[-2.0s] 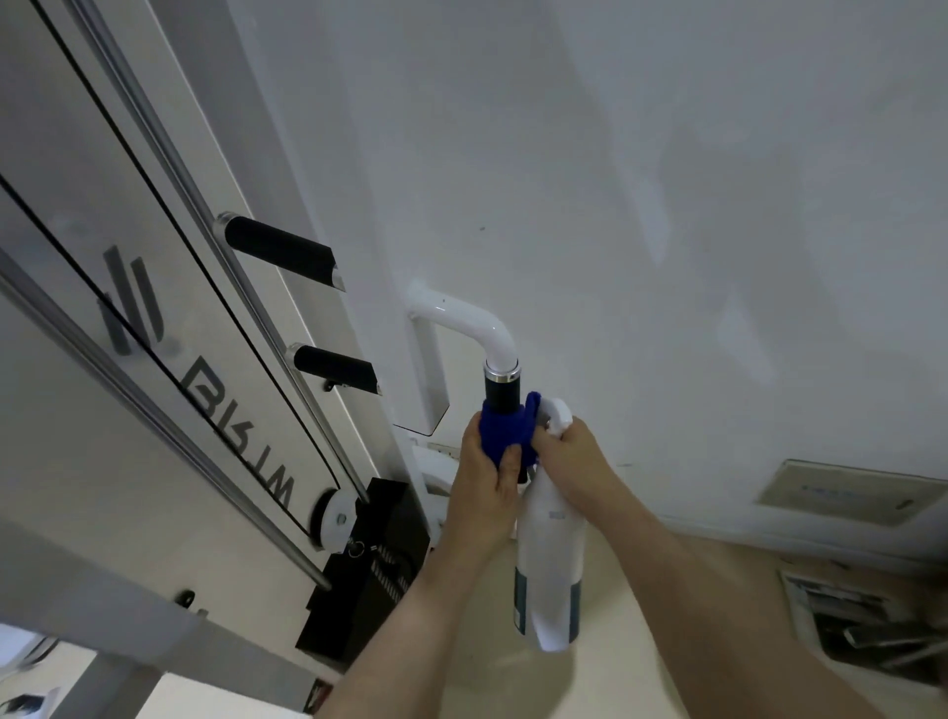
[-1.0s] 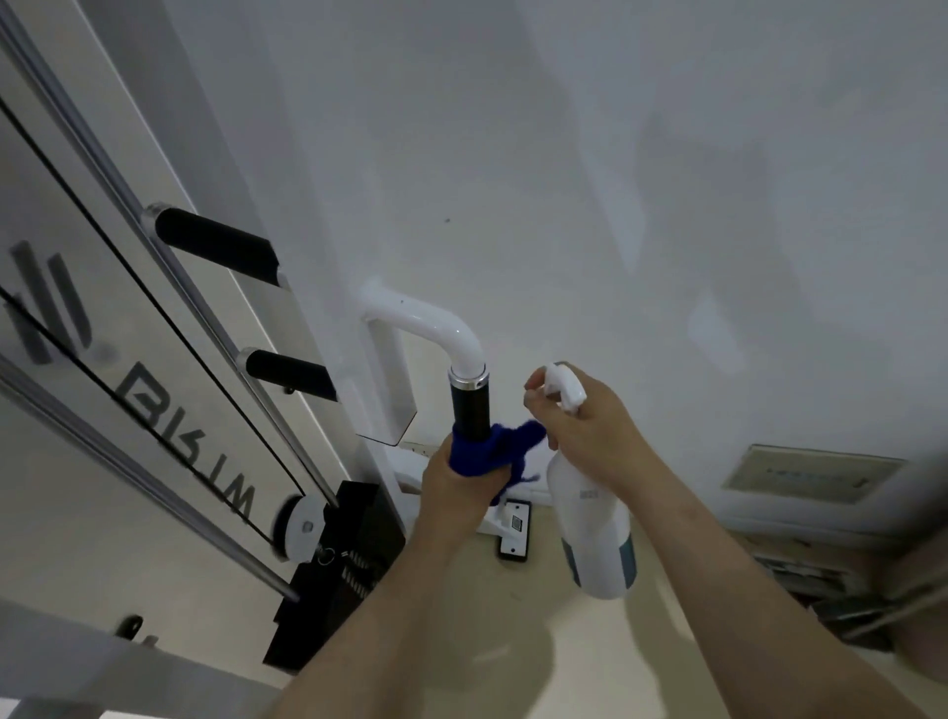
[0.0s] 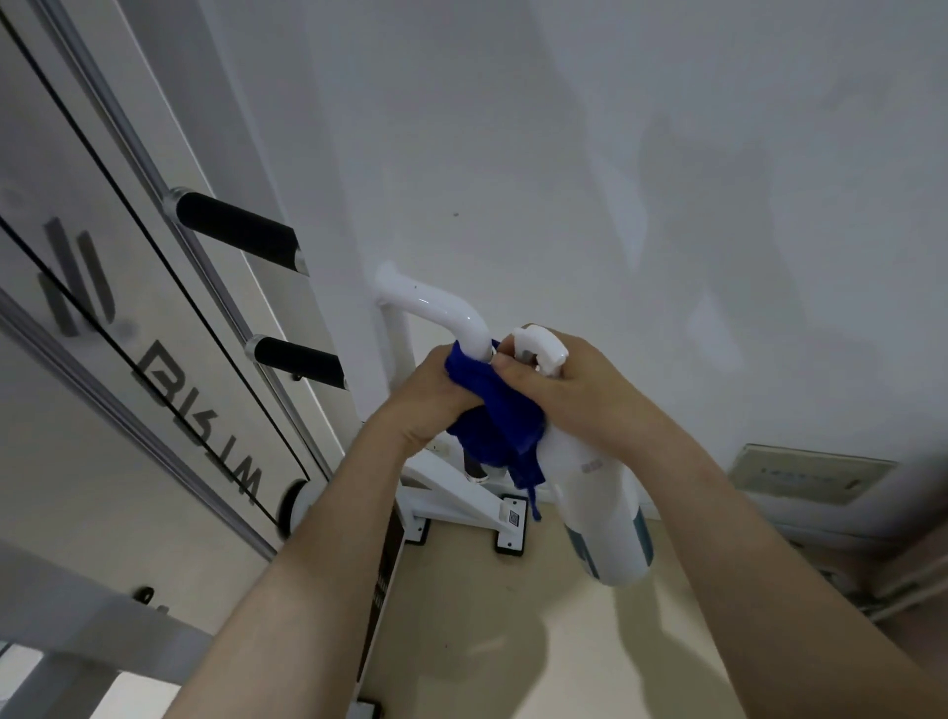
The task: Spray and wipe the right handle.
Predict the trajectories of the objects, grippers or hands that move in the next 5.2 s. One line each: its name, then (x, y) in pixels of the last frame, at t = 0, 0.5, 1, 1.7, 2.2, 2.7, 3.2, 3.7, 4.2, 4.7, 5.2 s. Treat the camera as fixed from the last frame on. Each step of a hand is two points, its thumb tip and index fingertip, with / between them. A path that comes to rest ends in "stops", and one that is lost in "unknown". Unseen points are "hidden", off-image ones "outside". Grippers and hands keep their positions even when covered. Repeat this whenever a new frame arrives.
white spray bottle: (590, 482) (557, 487) (464, 558) (216, 565) (275, 534) (324, 549) (358, 520) (352, 528) (341, 512) (369, 468) (369, 469)
blue towel: (499, 420) (490, 440) (424, 531) (221, 551) (240, 492) (234, 431) (310, 318) (278, 424) (282, 389) (339, 406) (300, 403)
left hand: (518, 382)/(514, 377) (500, 433)/(498, 410) (425, 525)/(438, 507) (227, 573)/(265, 561) (234, 522)/(262, 503) (236, 464)/(233, 445) (334, 390)/(354, 330) (324, 383)/(329, 376) (290, 372)/(297, 353) (371, 360)/(364, 359) (346, 363)/(339, 369)
right hand: (495, 351)/(495, 364) (491, 352)/(490, 363) (398, 396)/(417, 430) (122, 448)/(158, 425) (241, 416)/(246, 442) (293, 416)/(301, 440) (323, 405)/(330, 404) (303, 404)/(311, 383) (305, 407)/(306, 395) (337, 379)/(339, 377) (318, 394)/(316, 385)

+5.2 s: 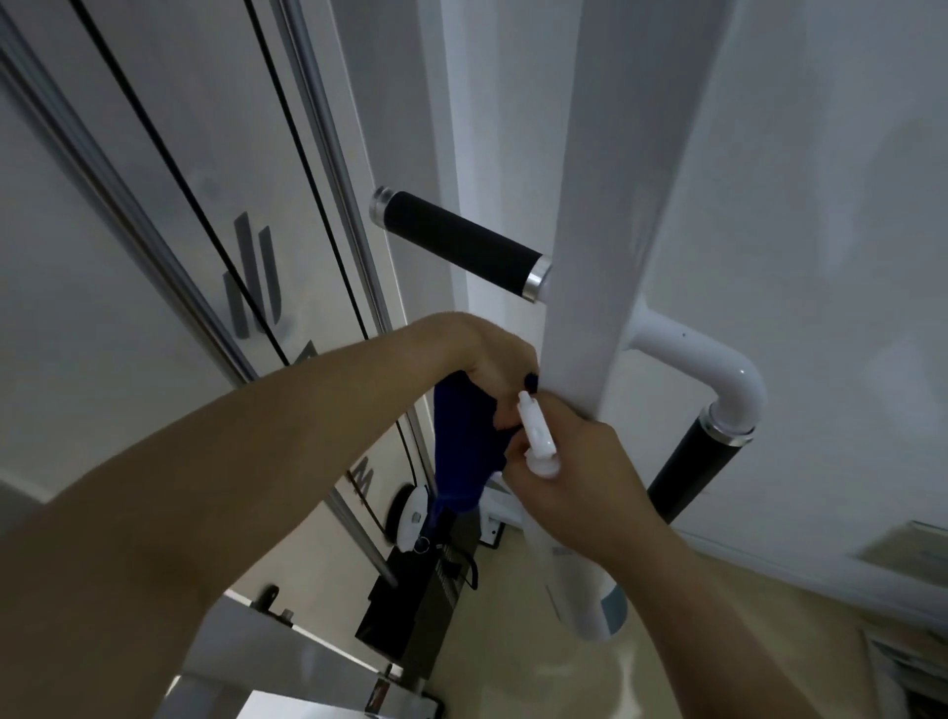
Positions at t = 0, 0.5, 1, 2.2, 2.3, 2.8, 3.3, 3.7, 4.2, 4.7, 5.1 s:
white spray bottle: (575, 563) (597, 549) (587, 575) (525, 531) (539, 517) (588, 530) (562, 549) (659, 511) (665, 530) (682, 519) (666, 498)
blue towel: (464, 442) (465, 383) (403, 413) (344, 251) (368, 178) (484, 338) (478, 341) (493, 250) (382, 268) (537, 302) (555, 333)
left hand: (517, 402)/(509, 408) (473, 374)/(477, 352) (404, 403)/(393, 389) (355, 217)/(318, 140) (385, 128)/(366, 23) (513, 290)/(506, 273) (495, 308)/(485, 279) (482, 247)/(493, 207) (381, 251)/(401, 234) (567, 304)/(569, 312) (596, 361)/(604, 362)
right hand: (508, 452)/(509, 441) (535, 432)/(535, 415) (529, 444)/(527, 437) (500, 328)/(534, 375) (510, 319)/(541, 353) (530, 346)/(543, 353) (506, 367)/(531, 374) (599, 352)/(618, 349) (588, 375)/(599, 361) (610, 356)/(617, 342) (612, 352)/(617, 342)

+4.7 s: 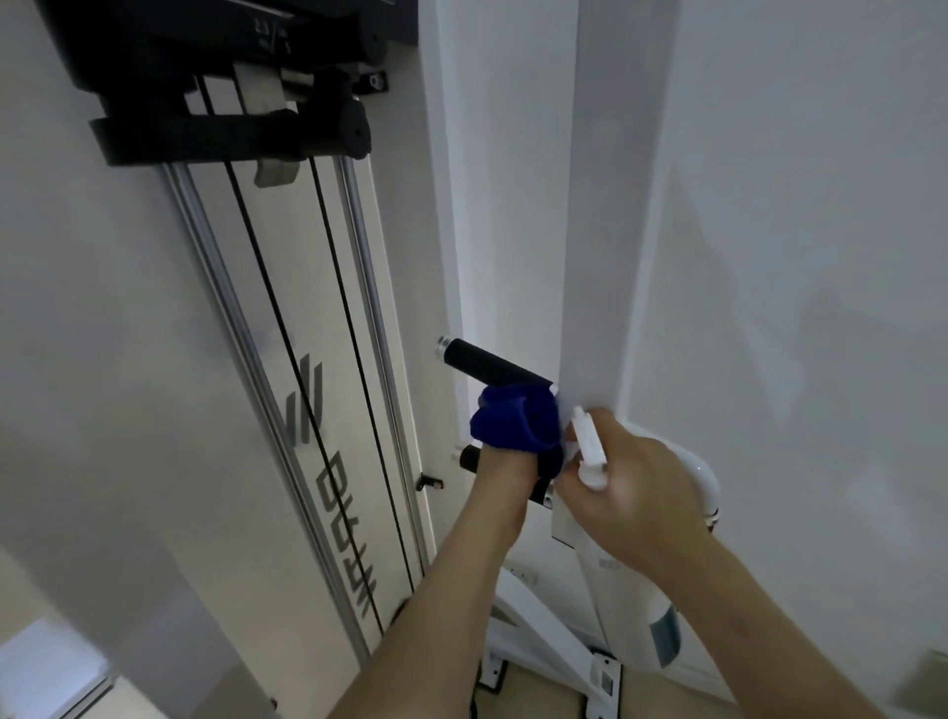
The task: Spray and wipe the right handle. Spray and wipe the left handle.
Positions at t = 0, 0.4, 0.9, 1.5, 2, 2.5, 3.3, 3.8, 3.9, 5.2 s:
white spray bottle: (622, 581) (613, 568) (614, 613) (575, 666) outside hidden hidden hidden hidden (15, 526)
blue towel: (518, 420) (533, 443) (500, 438) (500, 637) outside outside hidden hidden hidden outside
left hand: (540, 421)/(544, 427) (566, 466)/(570, 466) (489, 456)/(496, 423) (484, 647)/(507, 598) outside outside unknown
right hand: (565, 458)/(569, 448) (568, 456)/(570, 448) (556, 494)/(548, 465) (535, 542)/(532, 518) outside outside unknown

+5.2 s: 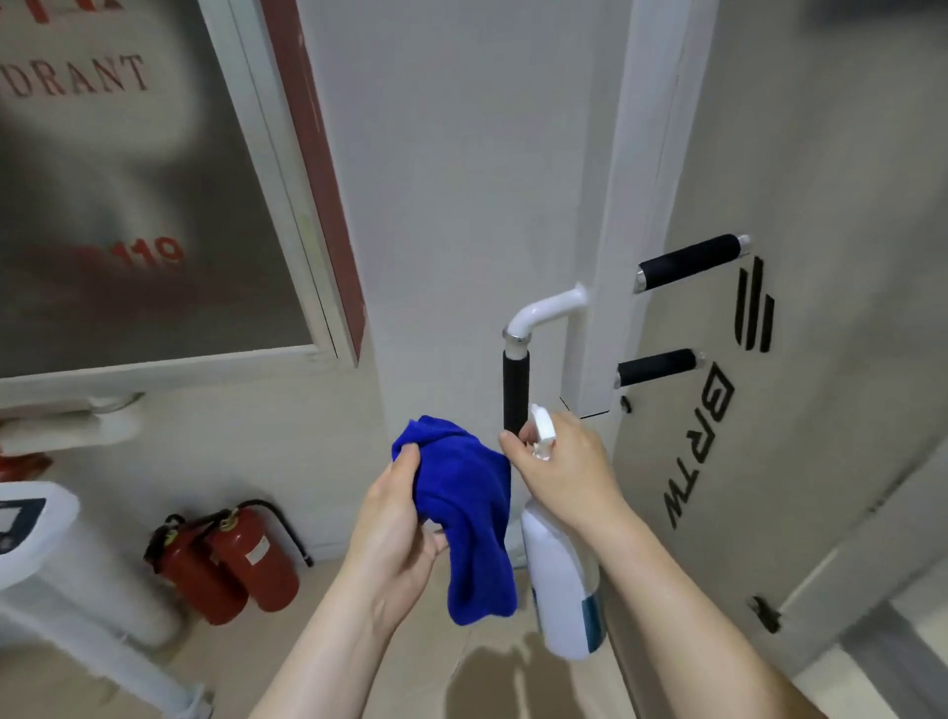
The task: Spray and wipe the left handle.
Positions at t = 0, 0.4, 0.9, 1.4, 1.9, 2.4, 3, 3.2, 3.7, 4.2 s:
white spray bottle: (560, 556) (561, 576) (553, 539) (595, 463) (606, 455) (607, 462) (625, 458) (627, 468) (672, 496) (700, 489)
blue towel: (464, 504) (448, 437) (492, 407) (546, 380) (539, 424) (539, 408) (535, 486) (545, 506) (585, 469) (625, 445)
left hand: (418, 444)/(454, 442) (394, 389)/(431, 381) (478, 412)/(481, 371) (554, 352)/(534, 339) (538, 412)/(531, 400) (549, 368)/(543, 367) (560, 455)/(546, 449) (546, 469)/(532, 478) (602, 449)/(582, 431) (631, 411)/(626, 399)
right hand: (508, 428)/(529, 456) (516, 451)/(541, 489) (513, 444)/(528, 454) (568, 356)/(575, 382) (569, 348)/(579, 379) (572, 362)/(583, 390) (581, 369)/(575, 385) (580, 378)/(579, 397) (635, 391)/(648, 414) (676, 373)/(697, 412)

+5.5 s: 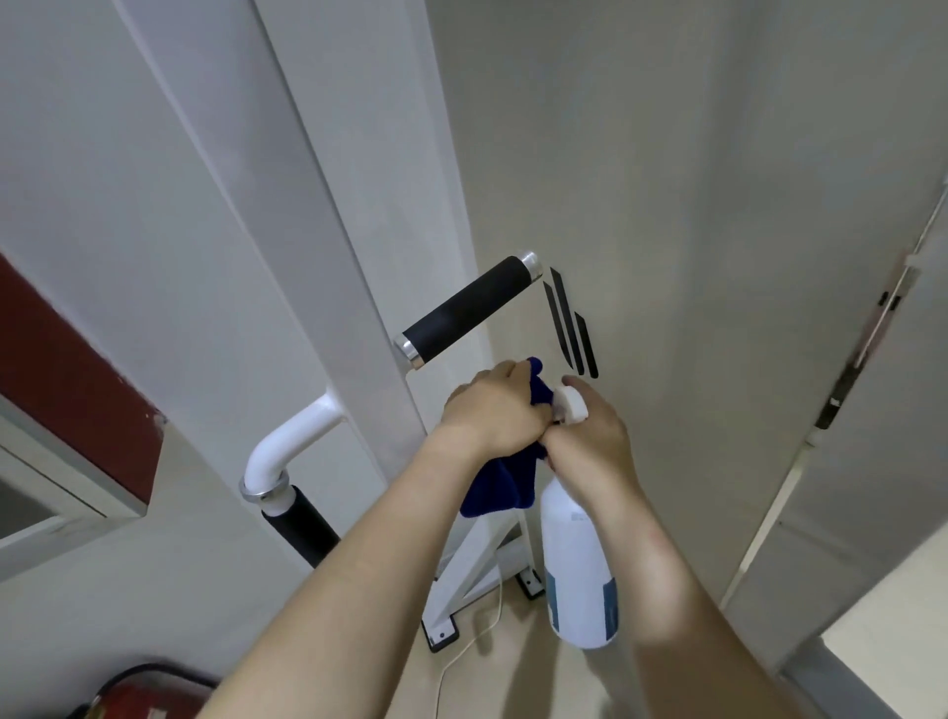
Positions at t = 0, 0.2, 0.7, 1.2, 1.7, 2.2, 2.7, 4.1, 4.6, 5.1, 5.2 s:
white spray bottle: (575, 537) (586, 544) (563, 541) (565, 540) (593, 542) (552, 554) (523, 525) (578, 487) (566, 476) (549, 514) (565, 522)
blue towel: (507, 467) (509, 476) (489, 456) (491, 476) (514, 457) (473, 503) (459, 513) (500, 336) (460, 343) (426, 414) (431, 462)
left hand: (542, 400)/(533, 378) (529, 439)/(516, 395) (489, 455)/(472, 439) (459, 429)/(455, 432) (511, 425)/(504, 402) (450, 472)/(455, 446) (441, 478)/(446, 460) (541, 308)/(518, 315) (434, 301)/(459, 215) (408, 365)/(422, 352) (411, 410)/(416, 417)
right hand: (548, 430)/(541, 383) (549, 459)/(522, 407) (529, 449)/(503, 416) (537, 446)/(514, 415) (557, 444)/(541, 442) (484, 419)/(509, 447) (442, 358)/(507, 408) (537, 319)/(545, 346) (518, 333)/(520, 303) (509, 373)/(503, 345) (530, 387)/(533, 369)

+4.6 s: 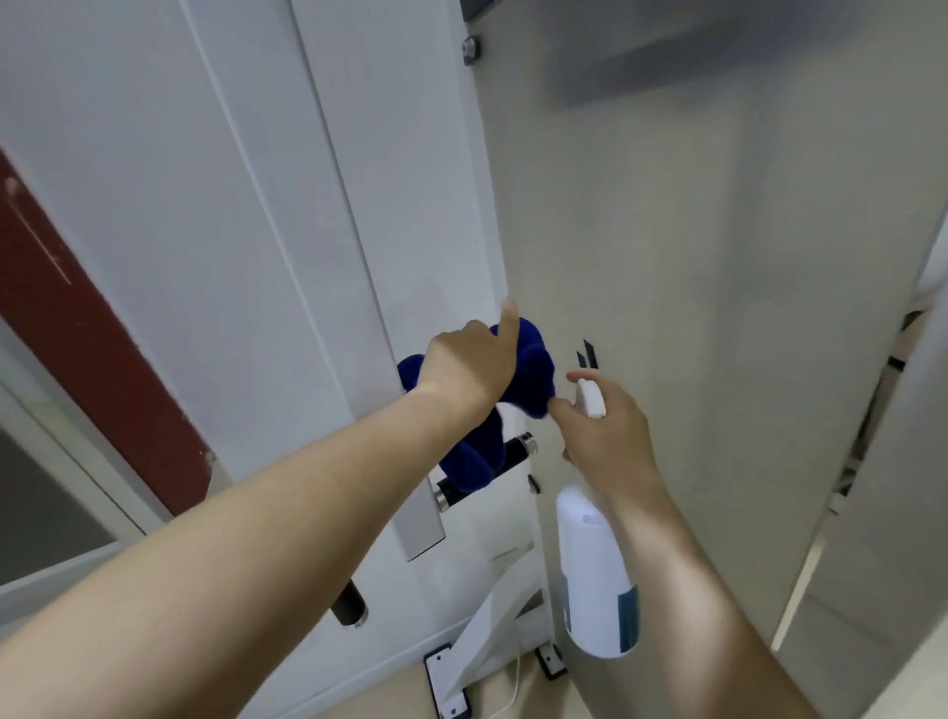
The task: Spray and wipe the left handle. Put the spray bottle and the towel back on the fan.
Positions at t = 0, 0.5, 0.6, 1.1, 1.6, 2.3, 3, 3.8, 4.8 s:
white spray bottle: (594, 537) (577, 573) (593, 583) (620, 625) (596, 597) (567, 649) outside outside hidden
blue towel: (496, 403) (465, 468) (467, 514) (546, 471) (538, 511) outside outside hidden hidden
left hand: (475, 364)/(501, 291) (451, 422)/(464, 410) (452, 464)/(456, 471) (550, 459)/(532, 440) (527, 476)/(522, 447) outside/(548, 634) outside unknown
right hand: (552, 399)/(554, 371) (543, 434)/(537, 408) (562, 449)/(564, 431) (600, 492)/(599, 494) (590, 478)/(572, 458) (528, 462)/(545, 496) outside outside unknown

